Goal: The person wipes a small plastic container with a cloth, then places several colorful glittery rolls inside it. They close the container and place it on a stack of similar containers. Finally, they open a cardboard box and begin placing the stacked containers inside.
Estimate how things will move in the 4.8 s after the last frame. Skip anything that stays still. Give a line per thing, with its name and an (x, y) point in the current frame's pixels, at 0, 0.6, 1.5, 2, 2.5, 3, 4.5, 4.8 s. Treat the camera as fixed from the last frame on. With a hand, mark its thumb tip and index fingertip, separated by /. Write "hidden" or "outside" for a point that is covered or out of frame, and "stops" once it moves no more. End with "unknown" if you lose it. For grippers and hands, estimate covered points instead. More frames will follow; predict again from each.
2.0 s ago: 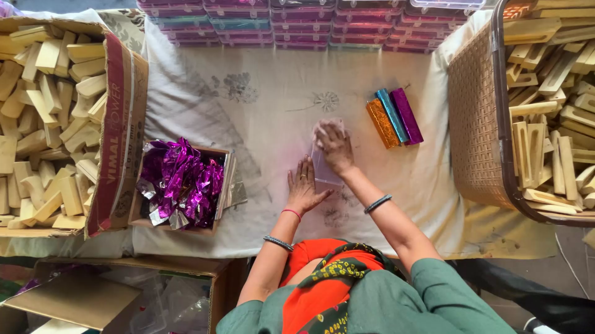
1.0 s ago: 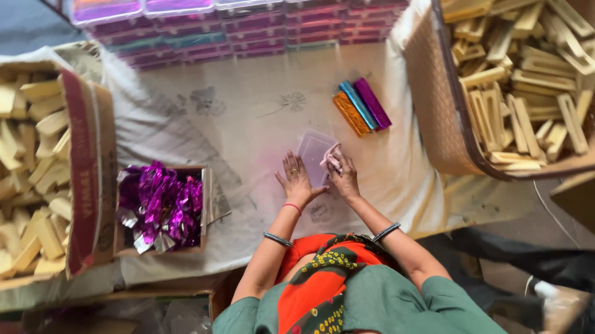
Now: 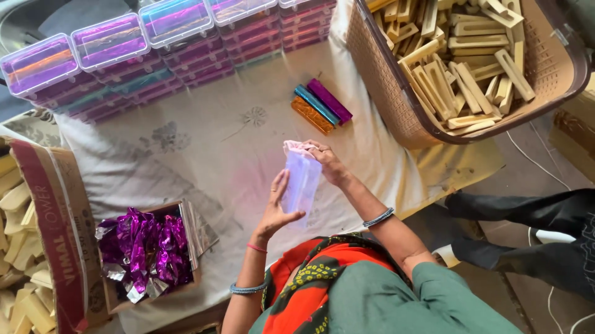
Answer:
clear plastic container with hinged lid: (300, 182) (269, 165) (265, 162) (266, 169) (276, 175) (285, 171) (280, 176) (271, 177)
pale pink cloth: (299, 148) (289, 186) (273, 173) (277, 169) (282, 156) (302, 166) (291, 156) (289, 186)
left hand: (304, 215)/(288, 171) (278, 173)/(256, 161) (269, 175)/(269, 161) (283, 181)/(271, 165) (284, 188)/(271, 174) (289, 182)/(271, 170) (283, 181)/(259, 168) (254, 184)/(257, 179)
right hand: (306, 150)/(297, 150) (296, 196)/(283, 186) (274, 192)/(269, 174) (276, 170)/(271, 159) (278, 168)/(273, 157) (300, 157)/(302, 153) (286, 152)/(284, 148) (276, 213)/(265, 201)

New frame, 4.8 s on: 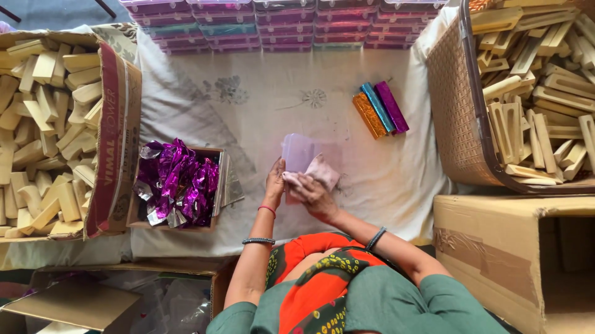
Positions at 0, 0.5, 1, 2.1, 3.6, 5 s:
clear plastic container with hinged lid: (300, 160) (305, 151) (316, 154) (317, 159) (306, 149) (319, 155)
pale pink cloth: (317, 173) (328, 153) (315, 162) (327, 144) (323, 127) (312, 158)
left hand: (283, 160)/(286, 156) (302, 170)/(287, 153) (312, 172)/(307, 155) (323, 171)/(311, 146) (303, 172)/(298, 150) (303, 185)/(283, 152)
right hand: (295, 194)/(290, 178) (333, 143)/(328, 142) (307, 174)/(317, 157) (327, 146)/(330, 139) (319, 136)/(323, 126) (299, 175)/(299, 155)

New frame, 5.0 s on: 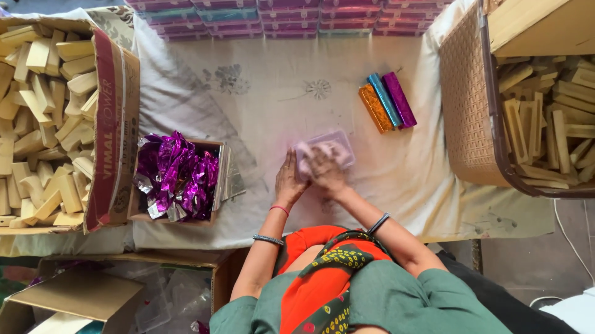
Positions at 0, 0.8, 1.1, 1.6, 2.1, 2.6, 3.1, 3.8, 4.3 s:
clear plastic container with hinged lid: (328, 151) (327, 156) (326, 157) (330, 155) (329, 151) (334, 154) (321, 157) (313, 153) (307, 158)
pale pink cloth: (321, 154) (316, 157) (351, 159) (354, 161) (369, 142) (300, 166) (348, 141) (341, 178) (324, 143)
left hand: (312, 181)/(292, 148) (310, 182)/(290, 149) (312, 183)/(295, 149) (315, 165)/(301, 146) (316, 172)/(306, 151) (304, 177)/(301, 162) (308, 175)/(300, 157) (298, 163)/(293, 157) (291, 163)/(285, 155)
right hand: (307, 171)/(308, 151) (300, 177)/(297, 163) (339, 173)/(340, 155) (356, 172)/(352, 160) (367, 147)/(371, 135) (306, 177)/(298, 165) (351, 140)/(346, 136) (353, 160)/(350, 156) (314, 155)/(318, 135)

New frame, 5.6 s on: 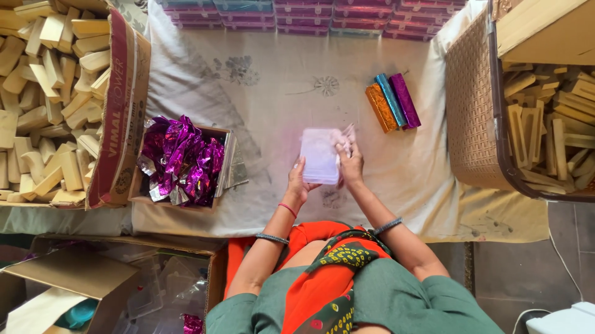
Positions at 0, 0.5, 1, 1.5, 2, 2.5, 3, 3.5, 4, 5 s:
clear plastic container with hinged lid: (321, 156) (318, 142) (330, 140) (335, 145) (322, 147) (312, 148) (330, 143) (320, 117) (334, 143) (304, 131)
pale pink cloth: (345, 140) (355, 141) (364, 165) (352, 163) (352, 169) (344, 121) (335, 101) (337, 107) (333, 108) (336, 127)
left hand: (302, 156)/(309, 153) (326, 176)/(329, 183) (313, 169)/(324, 123) (325, 169)/(316, 138) (303, 143)/(299, 144) (287, 132)/(300, 126) (293, 125)/(312, 116) (295, 121)/(310, 108) (299, 125)/(316, 117) (295, 147)/(280, 132)
right hand: (337, 145)/(343, 137) (348, 144)/(359, 136) (361, 161)/(368, 154) (355, 150)/(357, 144) (354, 151)/(353, 153) (333, 134)/(346, 122) (328, 117)/(332, 107) (332, 115)/(334, 108) (324, 116)/(327, 106) (337, 135)/(339, 123)

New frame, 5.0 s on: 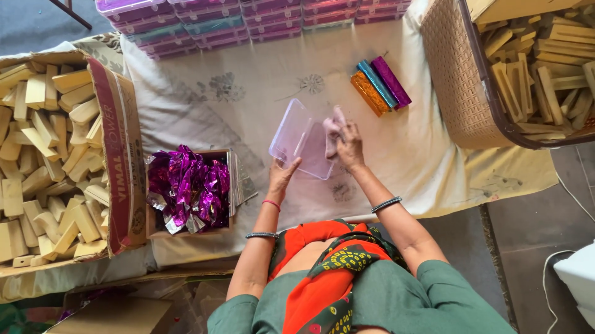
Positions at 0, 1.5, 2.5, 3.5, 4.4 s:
clear plastic container with hinged lid: (303, 140) (295, 108) (299, 114) (308, 109) (332, 100)
pale pink cloth: (334, 130) (300, 151) (306, 153) (313, 148) (325, 143)
left hand: (298, 158)/(279, 145) (284, 128)/(300, 123) (288, 120)/(298, 123) (300, 126)/(307, 123) (318, 118)/(316, 127)
right hand: (336, 137)/(336, 125) (303, 160)/(296, 148) (310, 152)/(306, 149) (308, 161)/(311, 152) (323, 149)/(322, 134)

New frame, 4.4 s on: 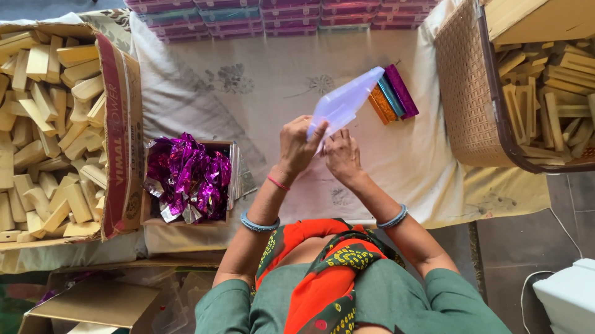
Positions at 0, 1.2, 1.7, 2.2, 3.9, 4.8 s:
clear plastic container with hinged lid: (341, 105) (304, 122) (316, 120) (320, 124) (320, 124) (306, 128)
pale pink cloth: (326, 145) (374, 178) stops
left hand: (324, 121)/(321, 129) (274, 114)/(289, 119) (314, 222)/(317, 219) (337, 248)/(352, 237) (270, 184)/(272, 178) (295, 161)/(281, 155)
right hand: (324, 151)/(325, 136) (338, 144)/(346, 134) (341, 138)/(346, 138) (383, 277)/(371, 249) outside (330, 156)/(340, 145)

